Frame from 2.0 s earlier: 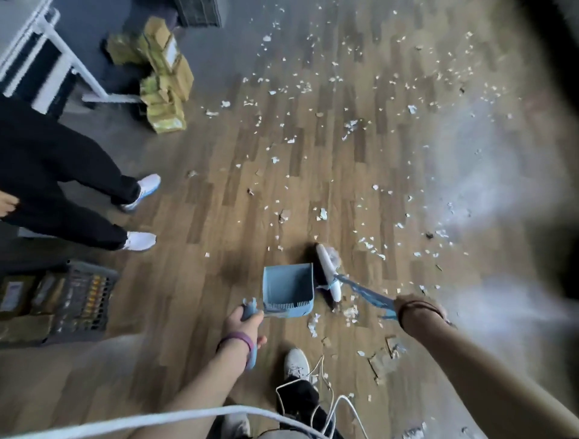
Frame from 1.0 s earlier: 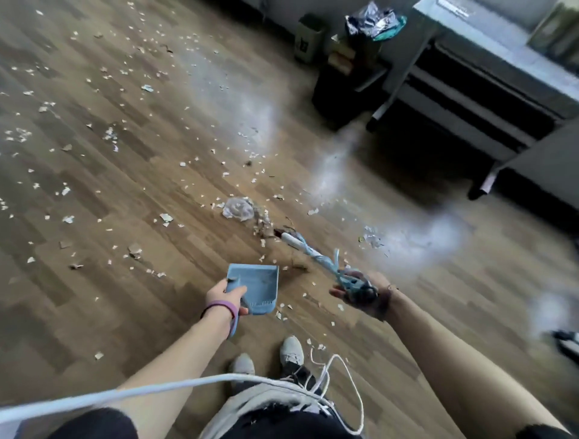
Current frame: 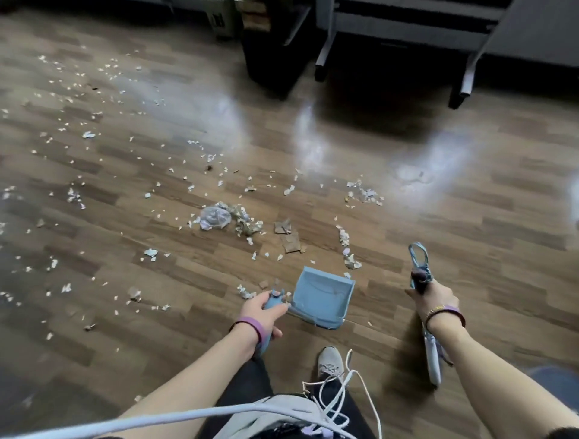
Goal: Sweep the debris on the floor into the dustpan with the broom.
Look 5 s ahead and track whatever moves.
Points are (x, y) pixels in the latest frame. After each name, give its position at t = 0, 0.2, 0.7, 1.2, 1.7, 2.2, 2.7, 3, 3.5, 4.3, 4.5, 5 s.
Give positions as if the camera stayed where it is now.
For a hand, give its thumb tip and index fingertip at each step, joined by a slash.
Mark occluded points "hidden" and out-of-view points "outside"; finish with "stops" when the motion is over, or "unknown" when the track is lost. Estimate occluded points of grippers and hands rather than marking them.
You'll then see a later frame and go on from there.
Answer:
blue long-handled dustpan: (321, 297) (287, 282) (153, 223) (138, 196) (302, 188) (343, 172) (228, 153) (178, 137) (212, 106) (363, 77) (336, 79) (230, 80)
white broom with blue-wrapped handle: (430, 342) (369, 329) (196, 225) (176, 192) (358, 181) (394, 167) (276, 149) (199, 127) (252, 83) (409, 76) (385, 74) (270, 63)
left hand: (286, 303)/(283, 296) (248, 292)/(247, 287) (135, 245)/(138, 233) (129, 219)/(134, 210) (277, 193)/(275, 182) (308, 183)/(307, 178) (211, 170)/(212, 162) (166, 156)/(167, 150) (202, 119)/(201, 116) (338, 90)/(333, 90) (315, 91)/(313, 91) (226, 92)/(224, 95)
right hand: (404, 289)/(417, 287) (325, 267)/(338, 266) (183, 177)/(192, 192) (191, 153)/(195, 157) (346, 135)/(350, 143) (370, 157)/(375, 163) (230, 117)/(240, 131) (186, 76)/(196, 93) (255, 40)/(262, 54) (393, 56)/(395, 61) (354, 60)/(359, 68) (224, 49)/(230, 57)

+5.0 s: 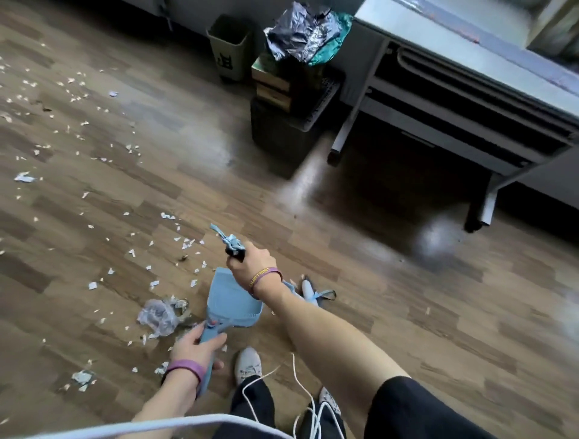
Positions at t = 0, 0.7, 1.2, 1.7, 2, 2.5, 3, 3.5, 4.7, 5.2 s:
blue long-handled dustpan: (233, 300) (249, 256) (434, 218) (432, 211) (376, 223) (198, 307) (40, 376) (61, 286) (22, 322) outside
white broom with blue-wrapped handle: (300, 291) (298, 244) (484, 172) (491, 206) (450, 229) (273, 287) (76, 368) (105, 234) (117, 222) outside
pile of paper scraps: (181, 317) (181, 317) (181, 317) (181, 317) (181, 317) (181, 317) (165, 375) (151, 361) stops
left hand: (225, 338)/(220, 326) (237, 281)/(229, 268) (405, 235)/(395, 228) (408, 231)/(398, 225) (364, 246)/(354, 239) (185, 347)/(179, 336) outside (42, 333)/(33, 326) (52, 350)/(40, 354) outside
right hand: (233, 256)/(240, 257) (287, 196)/(290, 195) (465, 182)/(463, 178) (467, 234)/(463, 229) (406, 253)/(405, 255) (192, 280)/(202, 283) outside (51, 181)/(76, 182) (37, 222)/(61, 224) outside

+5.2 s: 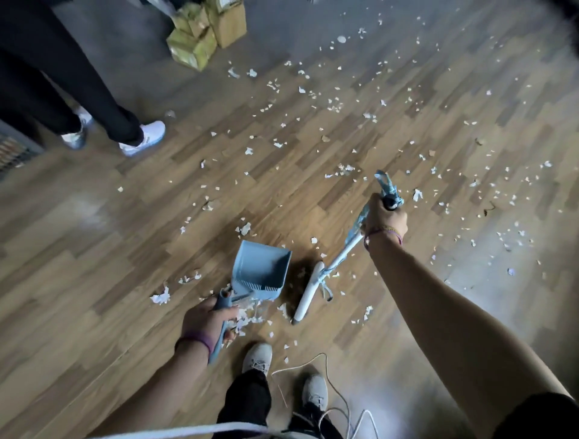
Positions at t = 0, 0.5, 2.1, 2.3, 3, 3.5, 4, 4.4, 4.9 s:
blue long-handled dustpan: (261, 270) (264, 296) outside outside (334, 175) (316, 196) (124, 311) (30, 365) (137, 225)
white broom with blue-wrapped handle: (332, 265) (329, 261) outside (230, 373) (374, 141) (339, 139) (133, 243) (38, 299) (161, 176)
crumpled clear plastic piece: (266, 261) (266, 261) (266, 261) (266, 261) (363, 123) (325, 161) stops
pile of paper scraps: (246, 314) (263, 316) (214, 385) (234, 344) (377, 155) (326, 187) stops
left hand: (244, 310)/(238, 305) (266, 329)/(253, 323) outside outside (344, 182)/(345, 178) (288, 205)/(286, 206) (105, 334)/(102, 334) (47, 377)/(45, 383) (157, 224)/(156, 228)
right hand: (376, 195)/(368, 212) (352, 211)/(360, 212) (239, 381)/(238, 367) (270, 323)/(262, 313) (420, 136)/(412, 128) (337, 125)/(342, 138) (129, 199)/(144, 207) (67, 294)/(87, 281) (199, 160)/(202, 162)

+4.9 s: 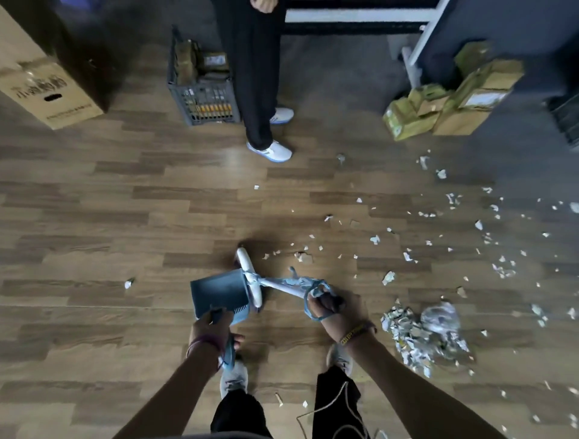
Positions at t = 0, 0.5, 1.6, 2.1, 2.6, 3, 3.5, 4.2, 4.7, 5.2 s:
blue long-handled dustpan: (221, 296) (445, 281) (10, 338) outside (98, 231) (271, 155) (457, 141) (398, 76) (362, 57) (472, 83)
white broom with blue-wrapped handle: (272, 283) (510, 288) (41, 295) outside (125, 197) (322, 138) (518, 146) (474, 54) (415, 46) (530, 81)
left hand: (234, 311)/(231, 310) (420, 287)/(415, 286) outside outside (116, 248)/(112, 245) (281, 173)/(278, 172) (447, 153)/(445, 153) (401, 78)/(398, 83) (363, 67)/(361, 69) (473, 91)/(466, 93)
right hand: (317, 294)/(317, 309) outside (78, 246)/(94, 255) (10, 286)/outside (164, 189)/(170, 180) (372, 152)/(367, 143) (551, 157)/(542, 177) (511, 40)/(510, 52) (443, 51)/(443, 55) (557, 96)/(563, 95)

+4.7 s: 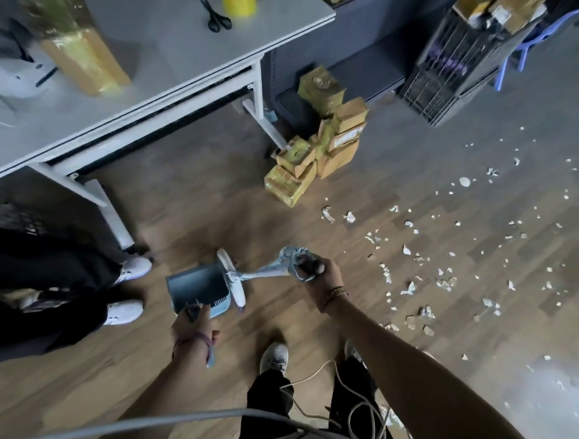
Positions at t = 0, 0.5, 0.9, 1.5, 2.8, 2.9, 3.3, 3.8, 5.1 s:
blue long-handled dustpan: (198, 290) (340, 232) (413, 195) outside (506, 239) (520, 257) outside outside outside
white broom with blue-wrapped handle: (255, 273) (398, 218) (467, 195) outside outside outside outside outside outside
left hand: (207, 305)/(206, 306) (347, 245)/(341, 247) (423, 207)/(419, 211) (567, 212)/(564, 212) (501, 251)/(495, 250) (513, 266)/(512, 266) outside outside outside
right hand: (292, 266)/(294, 262) (431, 220)/(436, 221) (500, 209)/(502, 210) outside outside outside outside outside outside

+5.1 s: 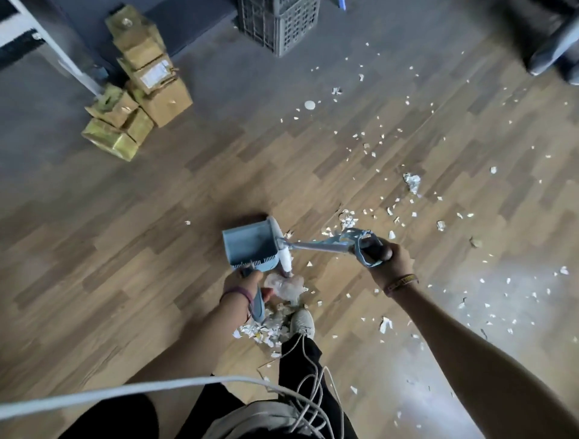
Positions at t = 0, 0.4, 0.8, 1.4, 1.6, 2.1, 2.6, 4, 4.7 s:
blue long-handled dustpan: (251, 246) (338, 243) (234, 321) outside outside (23, 271) (56, 201) (349, 153) (320, 273)
white broom with blue-wrapped handle: (308, 245) (383, 237) (285, 286) outside (26, 421) (49, 236) (101, 182) (394, 181) (275, 373)
pile of paper scraps: (269, 326) (269, 326) (269, 326) (269, 326) (269, 326) (269, 326) (269, 326) (269, 326) (257, 294)
left hand: (265, 274)/(262, 273) (310, 265)/(310, 268) (221, 341)/(219, 336) outside outside (16, 283)/(17, 283) (83, 207)/(76, 210) (358, 135)/(357, 136) (340, 255)/(345, 258)
right hand: (358, 252)/(363, 250) (414, 249)/(416, 246) (302, 259)/(312, 256) (96, 414)/(104, 394) (65, 390)/(78, 378) (76, 226)/(84, 228) (134, 180)/(147, 182) (444, 194)/(436, 210) outside

